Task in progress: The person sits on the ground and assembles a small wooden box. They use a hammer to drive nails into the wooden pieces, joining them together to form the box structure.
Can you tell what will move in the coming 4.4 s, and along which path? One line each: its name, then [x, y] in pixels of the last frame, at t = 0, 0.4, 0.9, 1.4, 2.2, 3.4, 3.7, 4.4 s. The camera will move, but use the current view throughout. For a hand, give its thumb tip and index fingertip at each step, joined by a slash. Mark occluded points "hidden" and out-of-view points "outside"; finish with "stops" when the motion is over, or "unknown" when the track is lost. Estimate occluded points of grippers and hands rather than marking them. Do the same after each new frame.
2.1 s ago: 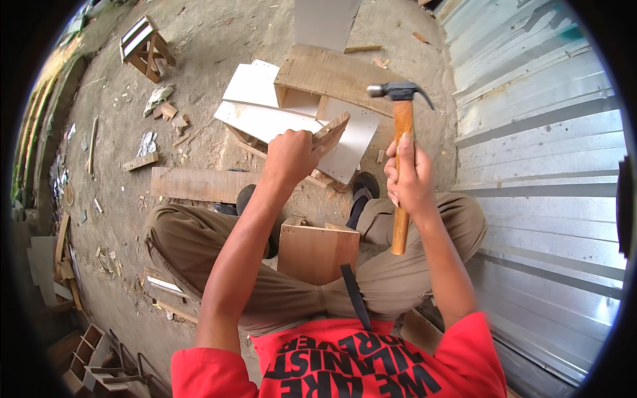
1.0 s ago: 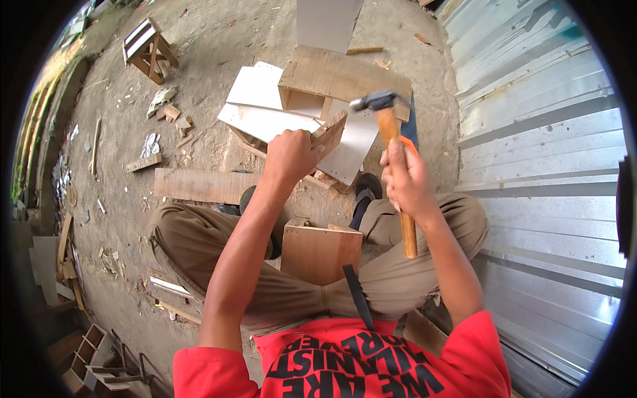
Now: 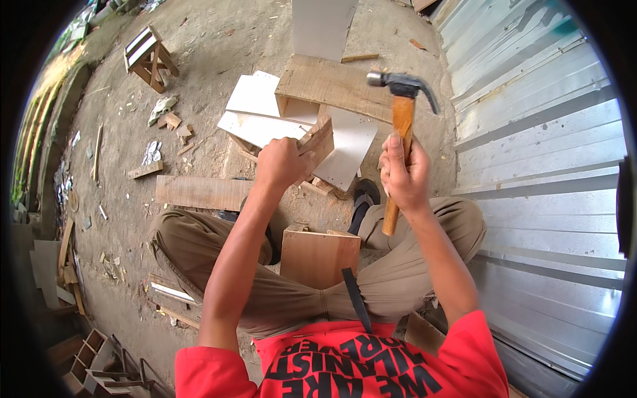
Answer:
claw hammer with wooden handle: [402, 134] [366, 130] [367, 138] [369, 124] [359, 152] [320, 177] [314, 179] [324, 151]
small square wooden board with nails: [313, 148] [268, 150] [281, 155] [303, 156] [311, 169] [228, 147] [233, 128] [251, 139]
left hand: [311, 155]/[293, 155] [266, 157]/[250, 158] [282, 161]/[263, 161] [299, 162]/[292, 156] [297, 188]/[282, 152] [218, 154]/[217, 154] [222, 152]/[224, 146] [237, 163]/[237, 155]
right hand: [394, 131]/[388, 150] [347, 106]/[348, 130] [348, 125]/[350, 147] [343, 133]/[356, 144] [347, 159]/[353, 167] [315, 182]/[306, 174] [315, 179]/[301, 174] [331, 154]/[313, 149]

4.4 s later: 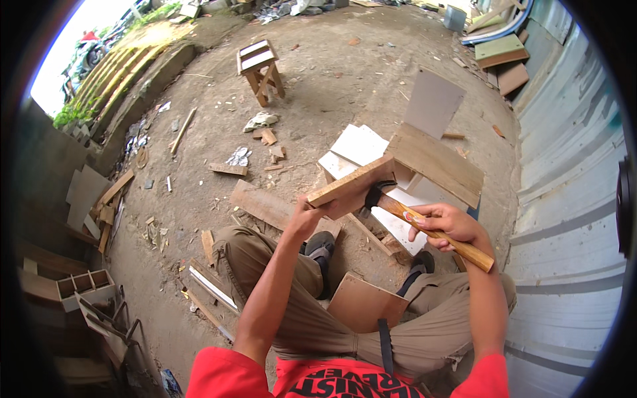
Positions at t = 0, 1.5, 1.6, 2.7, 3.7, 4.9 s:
claw hammer with wooden handle: [413, 218] [418, 233] [419, 234] [420, 228] [399, 237] [406, 244]
small square wooden board with nails: [351, 187] [352, 192] [353, 192] [357, 188] [360, 193] [372, 200]
left hand: [333, 203]/[335, 195] [326, 207]/[328, 195] [327, 206]/[329, 196] [337, 209]/[339, 198] [349, 210]/[350, 187] [357, 205]/[344, 217]
right hand: [419, 222]/[403, 214] [421, 238]/[405, 227] [423, 237]/[407, 226] [424, 233]/[411, 218] [401, 252]/[393, 236] [407, 254]/[400, 253]

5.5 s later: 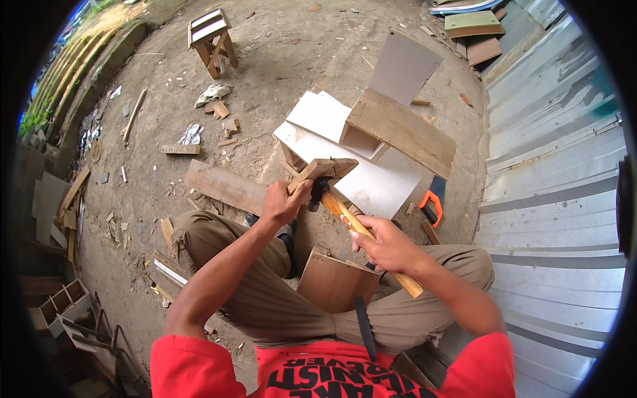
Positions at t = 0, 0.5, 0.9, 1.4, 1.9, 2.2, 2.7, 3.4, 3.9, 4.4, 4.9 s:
claw hammer with wooden handle: [350, 222] [348, 232] [347, 231] [358, 242] [354, 251] [393, 221] [435, 222] [422, 208] [441, 215] [461, 208] [438, 222]
small square wooden board with nails: [320, 175] [322, 181] [325, 179] [318, 187] [318, 165] [319, 182] [379, 189] [377, 182] [381, 188] [381, 189] [385, 196]
left hand: [310, 182]/[301, 198] [313, 188]/[301, 201] [318, 185]/[307, 183] [318, 193]/[317, 176] [306, 156]/[301, 148] [290, 146]/[292, 160] [364, 141]/[360, 161] [355, 141]/[355, 157] [367, 148]/[362, 163] [363, 151]/[359, 164] [376, 160]/[369, 173]
right hand: [355, 233]/[353, 236] [348, 244]/[344, 243] [346, 247]/[344, 243] [352, 250]/[356, 249] [349, 252]/[350, 257] [388, 239]/[389, 234] [421, 244]/[425, 230] [420, 233]/[427, 216] [433, 237]/[440, 224] [443, 239]/[450, 222] [432, 245]/[435, 233]

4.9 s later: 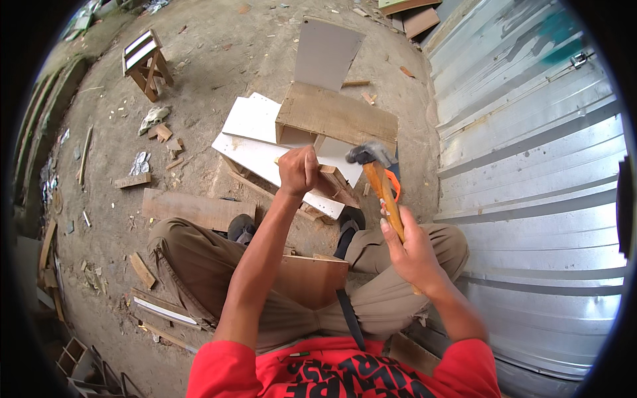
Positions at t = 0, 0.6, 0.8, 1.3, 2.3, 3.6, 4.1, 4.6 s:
claw hammer with wooden handle: [387, 199] [396, 207] [386, 211] [397, 213] [387, 219] [404, 210] [381, 231] [403, 213]
small square wooden board with nails: [329, 184] [331, 186] [327, 188] [331, 188] [330, 190] [331, 190] [328, 200] [328, 192]
right hand: [386, 223]/[387, 210] [394, 232]/[396, 227] [391, 228]/[391, 224] [395, 234]/[399, 236] [387, 235]/[391, 237] [391, 237]/[394, 238] [384, 245]/[389, 242] [399, 238]/[398, 236]

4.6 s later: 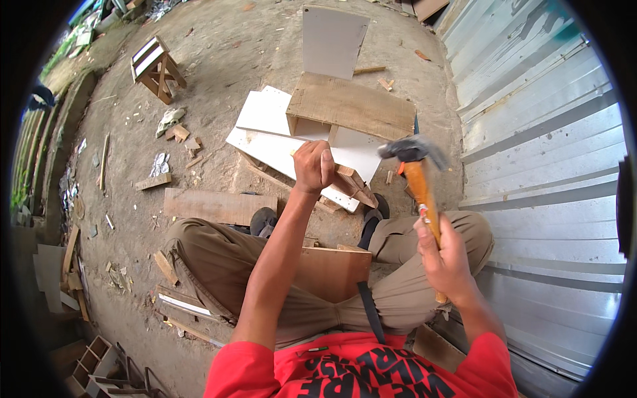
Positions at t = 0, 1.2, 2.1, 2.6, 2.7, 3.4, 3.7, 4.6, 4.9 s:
claw hammer with wooden handle: [424, 202] [427, 185] [417, 174] [372, 160] [378, 154] [361, 202] [360, 200] [363, 221] [361, 218]
small square wooden board with nails: [347, 183] [339, 176] [298, 192] [297, 195] [304, 192] [316, 205] [316, 193] [316, 192] [324, 171]
left hand: [327, 148]/[323, 161] [304, 139]/[308, 154] [275, 148]/[275, 170] [270, 150]/[274, 173] [276, 151]/[276, 174] [308, 163]/[290, 188] [319, 158]/[300, 179] [333, 173]/[316, 173] [330, 159]/[314, 162]
right hand: [420, 229]/[420, 226] [419, 208]/[417, 216] [395, 153]/[387, 175] [357, 145]/[357, 166] [359, 146]/[359, 165] [353, 193]/[359, 197] [351, 192]/[357, 194] [357, 205]/[356, 212] [359, 202]/[346, 212]

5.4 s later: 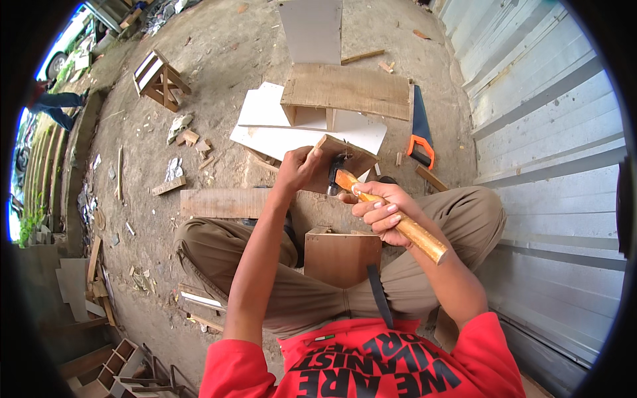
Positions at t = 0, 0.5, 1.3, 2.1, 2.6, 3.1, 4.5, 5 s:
claw hammer with wooden handle: [370, 200] [357, 170] [334, 123] [329, 115] [332, 116] [332, 112] stops
small square wooden board with nails: [336, 165] [333, 165] [347, 169] [347, 173] [349, 184] [349, 182] [358, 165] [354, 166]
left hand: [322, 150]/[312, 162] [321, 148]/[321, 166] [320, 157]/[310, 148] [332, 147]/[324, 139] [331, 147]/[319, 141] [332, 150]/[320, 144] [335, 175]/[323, 155] [313, 151]/[304, 143]
right hand: [362, 182]/[347, 196] [347, 154]/[335, 167] [313, 112]/[331, 120] [305, 45]/[315, 72] [324, 64]/[328, 86] [340, 81]/[344, 102] [327, 53]/[340, 77] [325, 65]/[338, 89]

